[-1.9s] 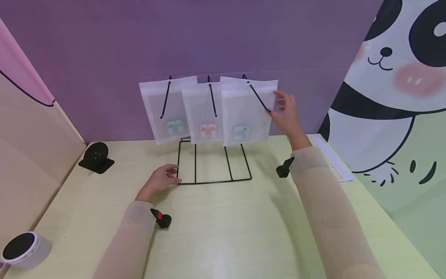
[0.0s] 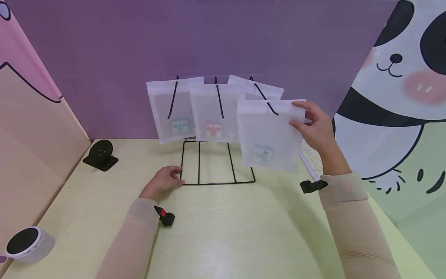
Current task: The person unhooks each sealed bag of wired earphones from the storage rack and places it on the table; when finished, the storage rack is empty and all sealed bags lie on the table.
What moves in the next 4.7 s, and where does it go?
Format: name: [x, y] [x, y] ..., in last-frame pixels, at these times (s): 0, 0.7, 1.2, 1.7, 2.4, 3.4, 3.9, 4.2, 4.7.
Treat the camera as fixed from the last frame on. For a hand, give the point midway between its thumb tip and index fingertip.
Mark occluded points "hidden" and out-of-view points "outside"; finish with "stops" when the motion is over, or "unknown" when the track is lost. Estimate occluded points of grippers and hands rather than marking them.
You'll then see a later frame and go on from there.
white sealed bag with blue earphones: [270, 134] [285, 149] [288, 162] [285, 161] [281, 164] [276, 167] stops
right hand: [296, 113] [314, 125] [311, 135] [305, 132] [297, 140] [292, 148] [292, 149] [291, 144] [285, 112]

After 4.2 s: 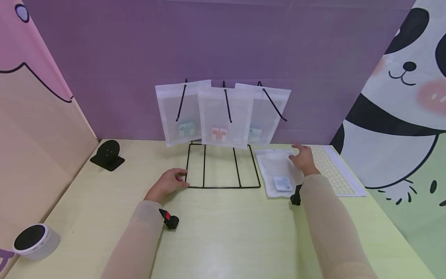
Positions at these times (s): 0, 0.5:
right hand: [297, 150] [292, 117]

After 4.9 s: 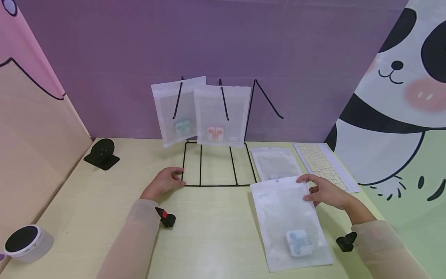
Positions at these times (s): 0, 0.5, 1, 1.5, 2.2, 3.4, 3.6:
white sealed bag with pink earphones: [222, 115] [222, 115] [222, 115] [222, 115] [222, 115] [224, 123] [224, 127]
right hand: [305, 188] [302, 199] [301, 199] [297, 180] [257, 129] [246, 111] [246, 114]

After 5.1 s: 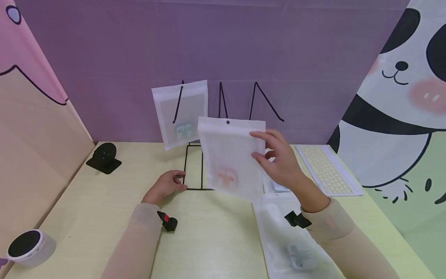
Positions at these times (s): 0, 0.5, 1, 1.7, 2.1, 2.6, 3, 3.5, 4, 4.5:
white sealed bag with pink earphones: [233, 158] [228, 183] [227, 207] [223, 223] [222, 226] stops
left hand: [196, 179] [196, 179] [197, 179] [197, 179] [196, 179] [196, 179] [196, 179] [196, 179] [195, 171] [174, 117]
right hand: [259, 146] [252, 165] [248, 174] [244, 190] [245, 194] [246, 198] [255, 176] [260, 176] stops

